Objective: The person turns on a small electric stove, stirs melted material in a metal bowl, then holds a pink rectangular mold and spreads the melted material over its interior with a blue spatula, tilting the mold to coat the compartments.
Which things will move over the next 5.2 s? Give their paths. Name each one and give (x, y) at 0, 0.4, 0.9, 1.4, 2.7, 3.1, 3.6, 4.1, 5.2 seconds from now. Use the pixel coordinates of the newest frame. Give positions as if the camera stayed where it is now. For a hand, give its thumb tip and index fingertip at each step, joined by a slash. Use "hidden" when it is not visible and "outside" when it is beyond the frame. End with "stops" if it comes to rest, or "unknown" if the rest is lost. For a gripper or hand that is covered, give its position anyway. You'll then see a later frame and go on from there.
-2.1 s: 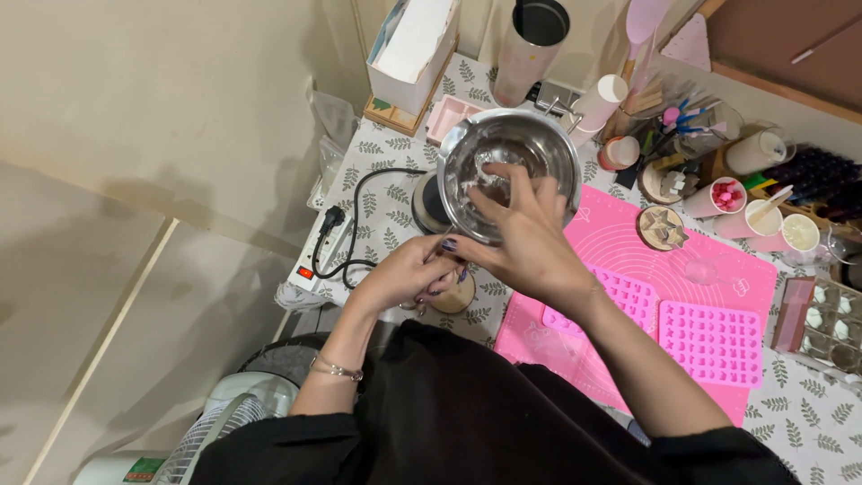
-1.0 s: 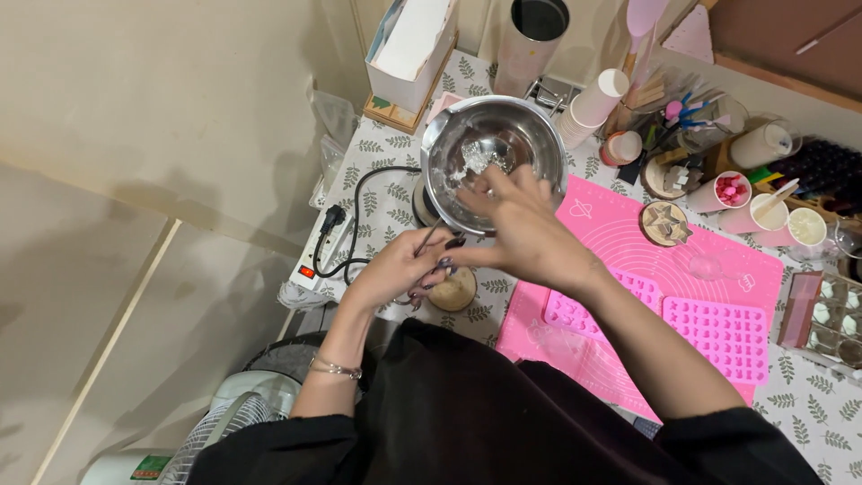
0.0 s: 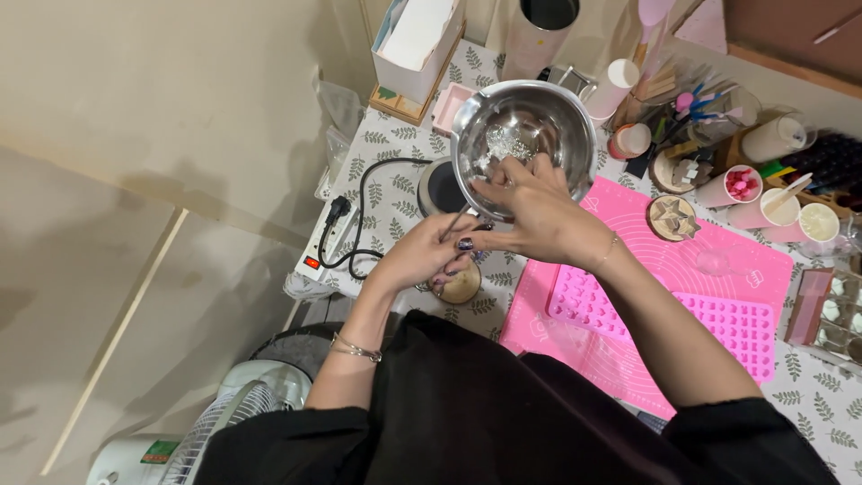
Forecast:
steel melting bowl with wire handle: (523, 147) (526, 161) (520, 161) (517, 166) (510, 179) (501, 184) (454, 179) (464, 186) (464, 184)
left hand: (469, 241)/(480, 244) (475, 240)/(478, 254) (474, 242)/(473, 250) (483, 246)/(486, 247) (483, 254)/(484, 272) (484, 253)/(482, 278) (443, 235)/(449, 247) (453, 242)/(450, 251) (448, 234)/(437, 222)
right hand: (471, 249)/(473, 188) (538, 178)/(530, 167) (532, 205)/(524, 181) (527, 211)/(531, 180) (535, 177)/(527, 164) (510, 190)/(508, 170) (479, 152)/(483, 149) (490, 161)/(489, 167) (465, 186)/(465, 183)

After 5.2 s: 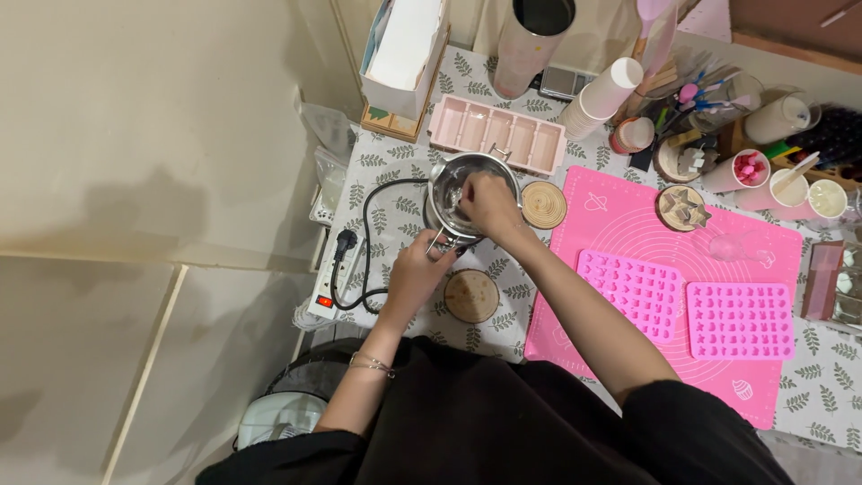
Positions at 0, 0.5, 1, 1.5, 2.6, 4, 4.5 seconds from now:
steel melting bowl with wire handle: (465, 198) (483, 180) stops
pale pink five-compartment mold: (497, 135) (497, 135) (506, 124) (541, 100) (794, 204) (699, 199) (712, 181)
blue spatula with white tips: hidden hidden hidden hidden hidden (718, 83) (746, 272)
clear gel wax slab: hidden (477, 119) (477, 119) (502, 105) (626, 180) (532, 207) (553, 179)
left hand: (455, 254)/(442, 241) (449, 212)/(422, 172) (448, 197)/(429, 148) (459, 184)/(429, 125) (557, 172)/(586, 159) (509, 195)/(527, 172) (534, 165)/(537, 153)
right hand: (465, 200)/(464, 195) (520, 169)/(508, 181) (573, 151)/(578, 150) (590, 145)/(588, 153) (753, 257)/(734, 260) (738, 78)/(734, 72) (818, 231)/(781, 257)

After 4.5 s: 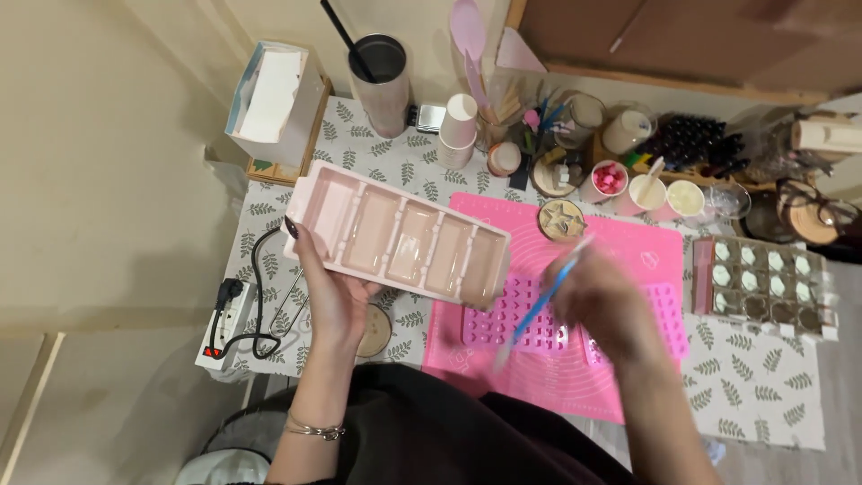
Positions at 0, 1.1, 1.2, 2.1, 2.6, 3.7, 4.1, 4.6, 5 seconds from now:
pale pink five-compartment mold: (401, 238) (401, 266) (397, 265) (403, 283) (408, 284) (398, 262) (398, 264) (401, 272) (397, 275)
blue spatula with white tips: (543, 299) (461, 245) (451, 251) (427, 226) (443, 229) (468, 243) (437, 235) (434, 211) (419, 223)
clear gel wax slab: (370, 230) (369, 255) (366, 254) (376, 273) (385, 273) (376, 253) (384, 257) (378, 261) (375, 265)
left hand: (296, 232)/(340, 211) (299, 249)/(360, 232) (301, 248)/(359, 231) (312, 255)/(369, 239) (324, 255)/(380, 244) (312, 244)/(369, 238) (326, 250)/(377, 245) (317, 248)/(371, 242) (313, 249)/(367, 243)
right hand: (593, 253)/(570, 280) (453, 242)/(445, 235) (443, 254)/(438, 244) (418, 234)/(421, 226) (433, 235)/(439, 229) (454, 246)/(452, 241) (429, 238)/(429, 230) (436, 214)/(421, 215) (426, 218)/(413, 225)

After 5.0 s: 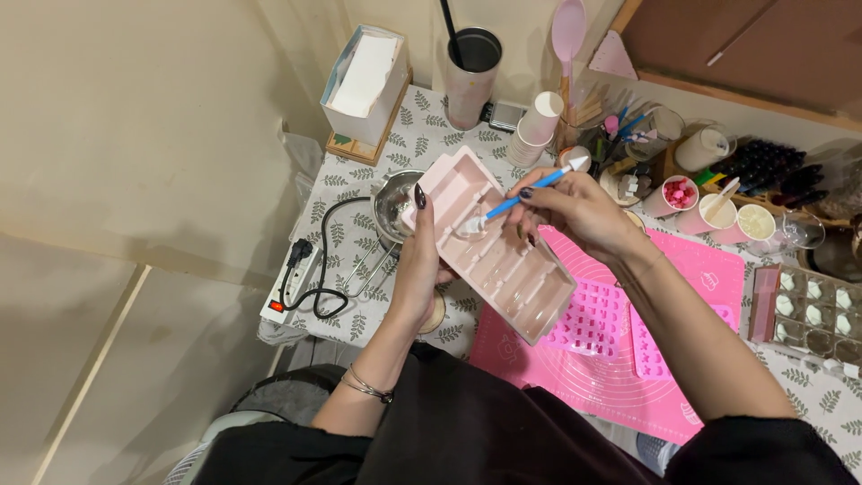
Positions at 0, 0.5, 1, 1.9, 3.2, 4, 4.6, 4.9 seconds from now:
pale pink five-compartment mold: (492, 244) (488, 239) (491, 228) (488, 239) (456, 229) (449, 233) (381, 240) (398, 235)
blue spatula with white tips: (523, 195) (519, 206) (556, 182) (519, 198) (490, 221) (521, 192) (564, 175) (535, 228)
clear gel wax slab: (474, 230) (470, 227) (473, 218) (470, 228) (448, 230) (410, 235) (345, 259) (354, 246)
left hand: (425, 205)/(461, 212) (417, 203)/(450, 201) (414, 209)/(449, 200) (420, 207)/(458, 212) (392, 209)/(436, 211) (366, 217)/(409, 207) (281, 245)/(315, 219) (290, 222)/(324, 201)
right hand: (530, 191)/(516, 197) (527, 201)/(512, 210) (553, 191)/(540, 185) (524, 197)/(507, 203) (511, 210)/(494, 214) (539, 185)/(520, 185) (583, 171)/(569, 172) (551, 221)/(550, 226)

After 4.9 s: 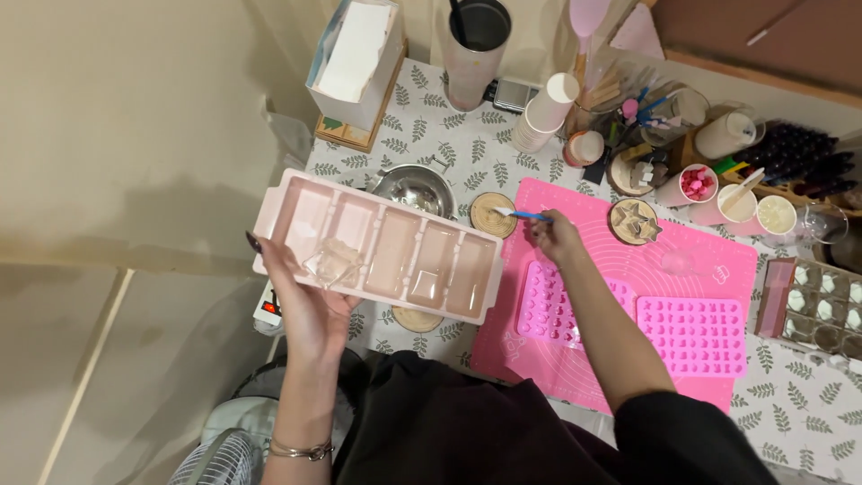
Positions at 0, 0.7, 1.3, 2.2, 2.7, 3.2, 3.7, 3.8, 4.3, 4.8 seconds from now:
pale pink five-compartment mold: (381, 248) (443, 237) (445, 243) (416, 263) (327, 271) (305, 277) (295, 263) (324, 251) (387, 247) (409, 251)
clear gel wax slab: (333, 261) (405, 244) (440, 242) (486, 213) (458, 168) (413, 202) hidden hidden hidden hidden
left hand: (257, 243)/(300, 210) (348, 225)/(382, 207) (369, 236)/(412, 219) (306, 248)/(352, 217) (193, 283)/(246, 240) (168, 299)/(229, 253) (156, 287)/(222, 240) (201, 271)/(258, 233) (310, 244)/(366, 226) (326, 242)/(383, 221)
right hand: (547, 211)/(546, 215) (537, 199)/(535, 184) (444, 259)/(444, 229) (498, 214)/(492, 177) (463, 171)/(461, 150) (420, 201)/(418, 185) (415, 182)/(402, 153) (407, 196)/(390, 161) (423, 230)/(396, 216) (434, 237)/(423, 231)

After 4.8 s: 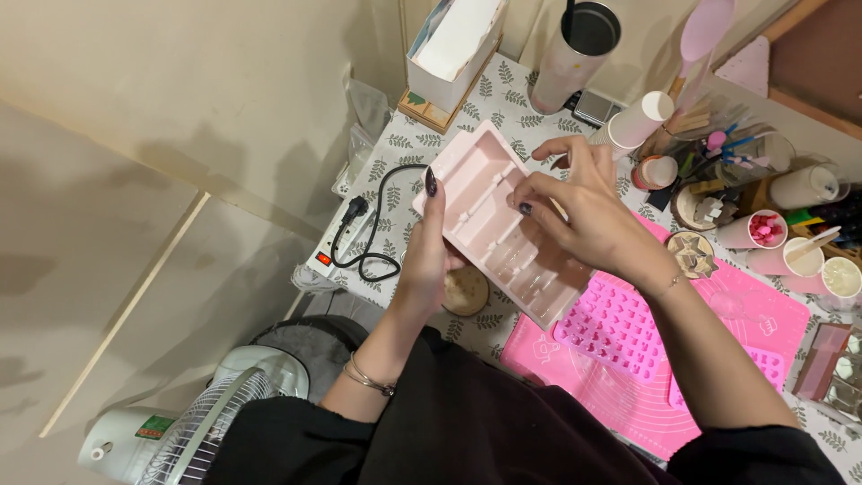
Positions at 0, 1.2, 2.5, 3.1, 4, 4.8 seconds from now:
pale pink five-compartment mold: (505, 222) (494, 203) (349, 215) (356, 209) (437, 194) (479, 193)
left hand: (434, 193)/(479, 190) (420, 210)/(450, 193) (234, 232)/(277, 194) (241, 222)/(287, 185) (337, 198)/(379, 166) (401, 205)/(430, 181)
right hand: (533, 214)/(524, 206) (469, 226)/(466, 219) (500, 183)/(505, 174) (509, 202)/(502, 195) (487, 213)/(484, 194) (477, 231)/(464, 209)

